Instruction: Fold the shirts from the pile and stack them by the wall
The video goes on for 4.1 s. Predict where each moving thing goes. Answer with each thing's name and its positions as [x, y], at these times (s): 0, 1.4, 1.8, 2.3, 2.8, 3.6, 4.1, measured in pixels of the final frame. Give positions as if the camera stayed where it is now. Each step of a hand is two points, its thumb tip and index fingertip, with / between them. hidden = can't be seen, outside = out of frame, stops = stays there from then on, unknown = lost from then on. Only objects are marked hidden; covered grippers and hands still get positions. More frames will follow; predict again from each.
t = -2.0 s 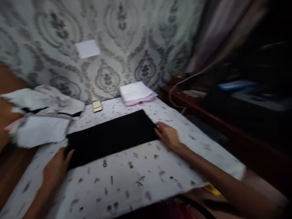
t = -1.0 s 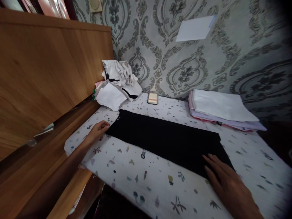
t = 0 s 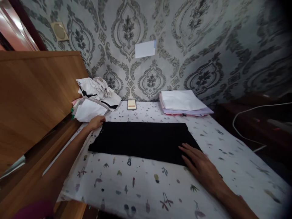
black shirt: [144, 141] [140, 143] [147, 147] [151, 142] [145, 144] [148, 144] [147, 142]
left hand: [102, 123]/[105, 123] [118, 124]/[119, 119] [180, 131]/[181, 128] [187, 129]/[186, 130] [196, 138]/[193, 128] [178, 129]/[179, 129] [112, 118]/[113, 118]
right hand: [183, 157]/[178, 147] [220, 158]/[207, 149] [212, 166]/[208, 161] [211, 165]/[207, 160] [209, 162]/[207, 157] [202, 157]/[204, 155] [124, 158]/[121, 155]

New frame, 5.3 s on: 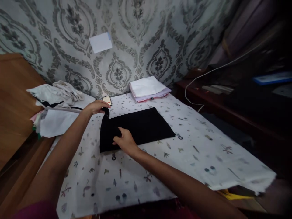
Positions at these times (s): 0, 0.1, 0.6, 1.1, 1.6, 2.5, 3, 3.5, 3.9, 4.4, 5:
black shirt: [135, 127] [137, 125] [139, 125] [135, 127] [137, 131] [137, 127] [137, 127] [137, 126] [136, 132] [138, 131] [140, 129]
left hand: [111, 107]/[110, 107] [119, 109]/[116, 108] [125, 111]/[121, 113] [118, 115]/[118, 115] [110, 117]/[111, 117] [108, 150]/[114, 146] [105, 161]/[110, 154] [102, 157]/[103, 156] [119, 129]/[115, 121] [141, 109]/[143, 109] [155, 110]/[156, 107]
right hand: [114, 138]/[110, 132] [123, 137]/[120, 132] [130, 133]/[129, 133] [134, 129]/[135, 125] [122, 114]/[121, 113] [108, 122]/[106, 122] [108, 123]/[106, 122] [108, 122]/[105, 122] [129, 120]/[123, 118] [180, 132]/[181, 133] [174, 132]/[177, 134]

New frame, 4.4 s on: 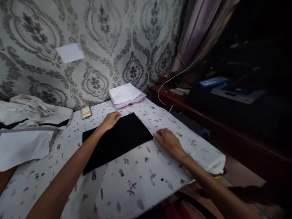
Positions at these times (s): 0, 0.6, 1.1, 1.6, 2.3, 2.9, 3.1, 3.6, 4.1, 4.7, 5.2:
black shirt: [118, 140] [120, 137] [100, 140] [94, 140] [96, 143] [100, 142] [102, 143] [103, 143] [102, 143] [95, 145] [97, 146]
left hand: [119, 116]/[121, 116] [133, 115]/[134, 112] [101, 116]/[99, 113] [90, 123]/[86, 122] [85, 131]/[81, 131] [83, 134]/[82, 133] [83, 126]/[83, 126] [109, 120]/[107, 121] [103, 117]/[103, 116] [111, 159]/[113, 153] [116, 152]/[119, 149]
right hand: [155, 134]/[157, 134] [150, 135]/[153, 137] [111, 144]/[109, 144] [92, 157]/[88, 160] [87, 164]/[83, 168] [77, 151]/[80, 145] [75, 152]/[79, 139] [77, 151]/[80, 139] [78, 152]/[79, 140] [102, 131]/[98, 129] [93, 142]/[88, 135]

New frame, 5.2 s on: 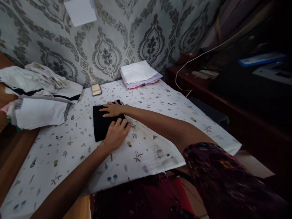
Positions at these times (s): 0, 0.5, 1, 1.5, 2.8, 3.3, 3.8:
black shirt: [108, 120] [112, 118] [112, 120] [112, 117] [106, 120] [102, 120] [132, 117]
left hand: [126, 127]/[129, 125] [116, 128]/[123, 119] [129, 128]/[130, 127] [125, 126]/[127, 122] [102, 108]/[102, 107] [104, 106]/[102, 103] [116, 117]/[114, 118]
right hand: [104, 117]/[99, 110] [104, 116]/[100, 111] [104, 116]/[99, 111] [102, 103]/[99, 104] [116, 114]/[116, 105] [120, 123]/[124, 121] [143, 115]/[142, 111]

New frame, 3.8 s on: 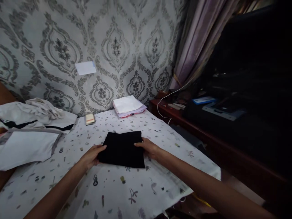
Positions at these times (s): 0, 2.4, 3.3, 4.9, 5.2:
black shirt: [123, 149] hidden [145, 119] stops
white T-shirt with tiger print: [26, 148] [26, 148] [37, 152] [95, 191] [95, 189]
left hand: [109, 148]/[107, 148] [103, 146]/[105, 139] [36, 136]/[34, 138] [54, 173]/[49, 170] [56, 168]/[48, 163]

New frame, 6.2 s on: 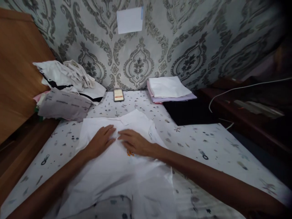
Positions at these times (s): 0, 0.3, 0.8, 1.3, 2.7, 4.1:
white T-shirt with tiger print: [121, 164] [122, 162] [120, 159] [121, 160] [124, 170] [122, 170]
left hand: [113, 138]/[115, 130] [101, 129]/[102, 123] [102, 130]/[103, 123] [108, 144]/[107, 131] [104, 201]/[105, 199] outside/[139, 205]
right hand: [124, 140]/[119, 140] [126, 131]/[122, 125] [119, 127]/[117, 121] [131, 134]/[129, 125] outside outside

